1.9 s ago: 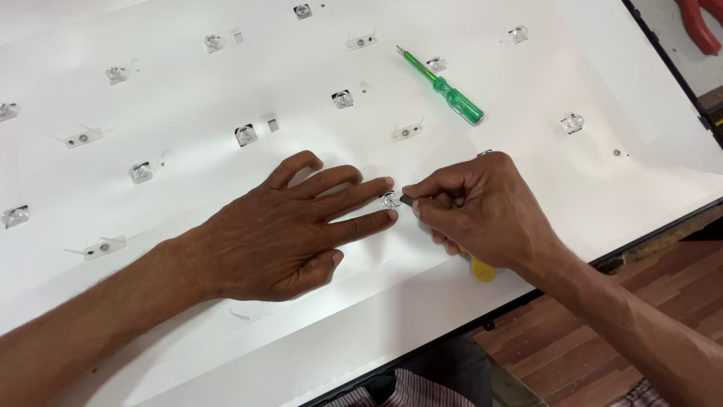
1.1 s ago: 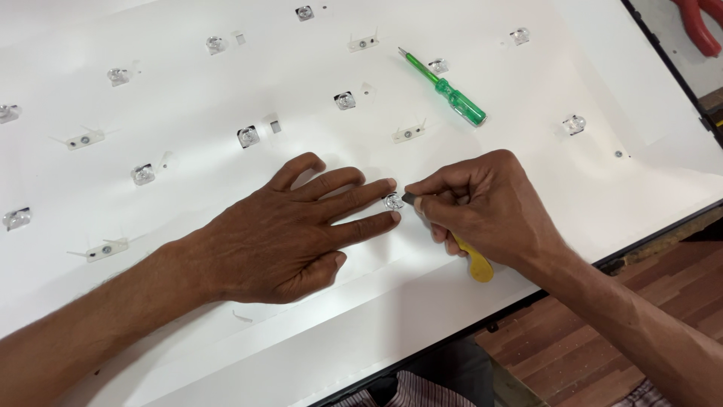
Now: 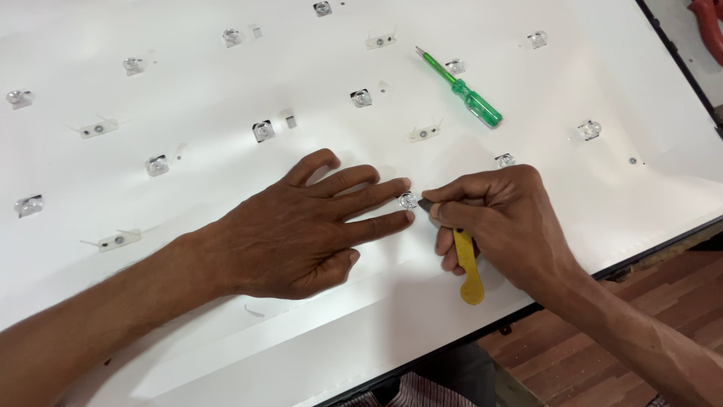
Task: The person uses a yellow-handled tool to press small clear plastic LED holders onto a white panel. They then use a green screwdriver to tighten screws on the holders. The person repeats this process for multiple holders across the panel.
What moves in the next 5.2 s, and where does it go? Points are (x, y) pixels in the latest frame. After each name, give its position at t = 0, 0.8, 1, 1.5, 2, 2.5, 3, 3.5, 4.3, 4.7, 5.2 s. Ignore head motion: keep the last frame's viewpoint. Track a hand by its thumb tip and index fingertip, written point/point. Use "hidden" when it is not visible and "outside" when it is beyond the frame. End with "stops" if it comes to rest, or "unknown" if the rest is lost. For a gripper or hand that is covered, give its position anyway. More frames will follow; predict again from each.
yellow-handled folding blade: (462, 243) (469, 237) (472, 226) (463, 220) (429, 215) (426, 210) (423, 211) (425, 207) (476, 177) (473, 172) (470, 161)
left hand: (347, 252)/(403, 220) (361, 259)/(393, 219) (359, 260)/(387, 217) (356, 254)/(388, 215) (355, 250)/(398, 221) (359, 252)/(398, 222) (361, 255)/(397, 223) (360, 255)/(399, 223) stops
right hand: (438, 205)/(424, 207) (446, 201)/(436, 176) (440, 217)/(434, 204) (438, 208)/(428, 199) (453, 226)/(440, 211) (455, 227)/(436, 207) (453, 230)/(434, 207) (450, 224)/(437, 203) (450, 216)/(441, 198) (447, 215)/(439, 199) (440, 207)/(439, 193)

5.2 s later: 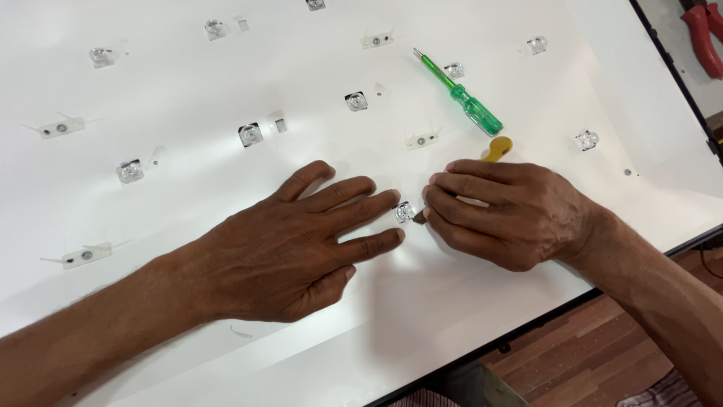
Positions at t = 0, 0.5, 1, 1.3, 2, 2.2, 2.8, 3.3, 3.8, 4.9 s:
yellow-handled folding blade: (468, 177) (468, 178) (428, 180) (440, 207) (467, 241) (468, 251) (470, 257) (467, 260) (467, 259) (464, 205)
right hand: (435, 223)/(435, 209) (431, 222)/(442, 213) (443, 187)/(430, 183) (441, 212)/(430, 196) (434, 216)/(427, 206) (433, 216)/(428, 210) (434, 214)/(427, 214) (440, 223)/(432, 226) (436, 218)/(435, 229) (448, 237)/(434, 222)

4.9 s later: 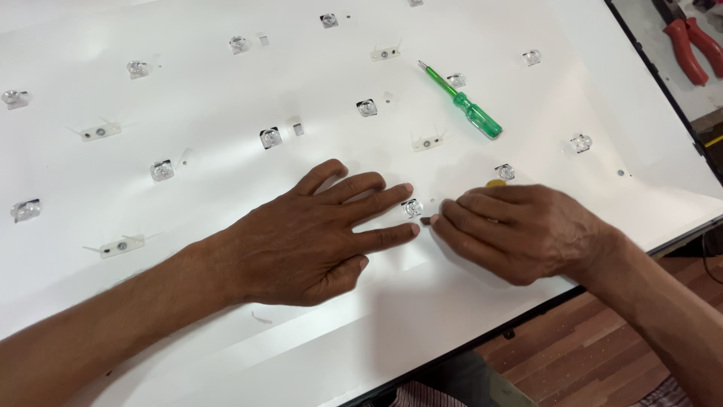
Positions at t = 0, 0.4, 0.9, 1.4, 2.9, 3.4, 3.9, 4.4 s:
yellow-handled folding blade: (469, 201) (470, 202) (471, 199) (427, 217) hidden hidden (488, 209) (488, 209)
right hand: (455, 234)/(441, 219) (455, 230)/(438, 214) (450, 234)/(442, 216) (451, 236)/(435, 214) (449, 203)/(438, 186) (427, 222)/(423, 208) (424, 200)/(431, 201) (452, 193)/(463, 205)

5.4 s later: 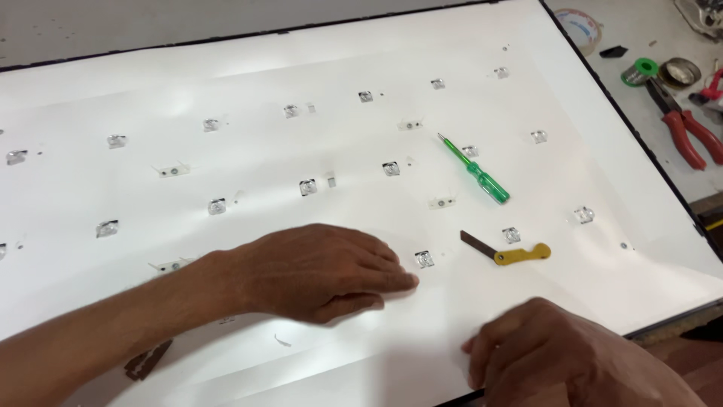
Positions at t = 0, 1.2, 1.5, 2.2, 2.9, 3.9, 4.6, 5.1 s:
yellow-handled folding blade: (505, 256) (505, 256) (505, 256) (505, 256) (505, 256) (505, 256) (532, 265) (508, 217)
green screwdriver: (474, 170) (435, 181) (435, 180) (437, 179) (437, 174) (453, 166) (471, 171) (471, 171)
left hand: (379, 307)/(407, 289) (377, 230)/(391, 185) (379, 229)/(394, 185) (374, 227)/(379, 179) (373, 218)/(375, 169) (359, 142)/(367, 116) (361, 139)/(376, 114) (362, 135)/(375, 112)
right hand: (515, 403)/(519, 398) (463, 198)/(424, 173) (465, 201)/(425, 172) (463, 217)/(426, 167) (463, 200)/(427, 163) (480, 182)/(440, 141) (500, 268)/(505, 255) (497, 220)/(494, 205)

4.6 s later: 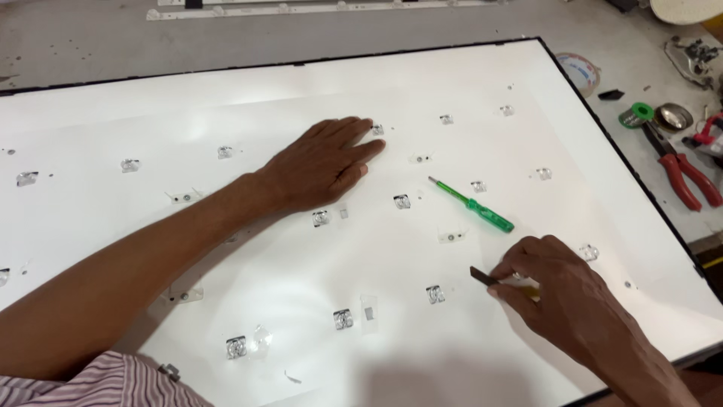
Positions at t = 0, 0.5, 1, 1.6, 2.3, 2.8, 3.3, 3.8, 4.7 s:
yellow-handled folding blade: (517, 291) (491, 242) (452, 139) (396, 122) (388, 132) (401, 147) (406, 150) (411, 152) (402, 136)
left hand: (362, 169)/(377, 146) (363, 166)/(377, 144) (362, 162)/(374, 137) (357, 164)/(376, 137) (353, 163)/(373, 137) (351, 162)/(372, 135) (351, 161)/(372, 135) (352, 161)/(371, 135) (361, 164)/(356, 134)
right hand: (496, 296)/(502, 284) (489, 248)/(487, 234) (448, 151)/(439, 141) (398, 123)/(393, 113) (388, 129)/(384, 125) (387, 127)/(384, 125) (386, 131)/(384, 127) (389, 136)/(387, 131) (376, 131)/(374, 124)

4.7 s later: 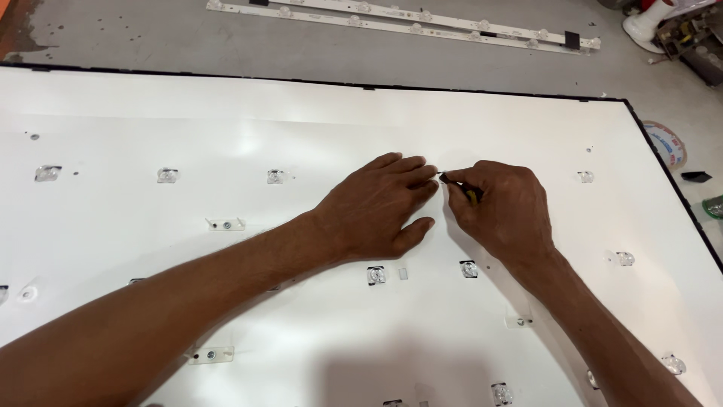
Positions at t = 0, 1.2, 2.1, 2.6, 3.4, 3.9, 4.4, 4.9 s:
yellow-handled folding blade: (470, 192) (475, 195) (471, 206) (474, 209) (480, 196) (478, 202) stops
left hand: (429, 224)/(427, 186) (420, 219)/(442, 190) (418, 220)/(441, 191) (418, 220)/(441, 190) (418, 221)/(442, 192) (418, 221)/(443, 192) (417, 223)/(432, 191) (419, 223)/(433, 192)
right hand: (451, 188)/(451, 180) (456, 173)/(448, 167) (454, 183)/(447, 176) (453, 186)/(447, 181) (457, 172)/(452, 170) stops

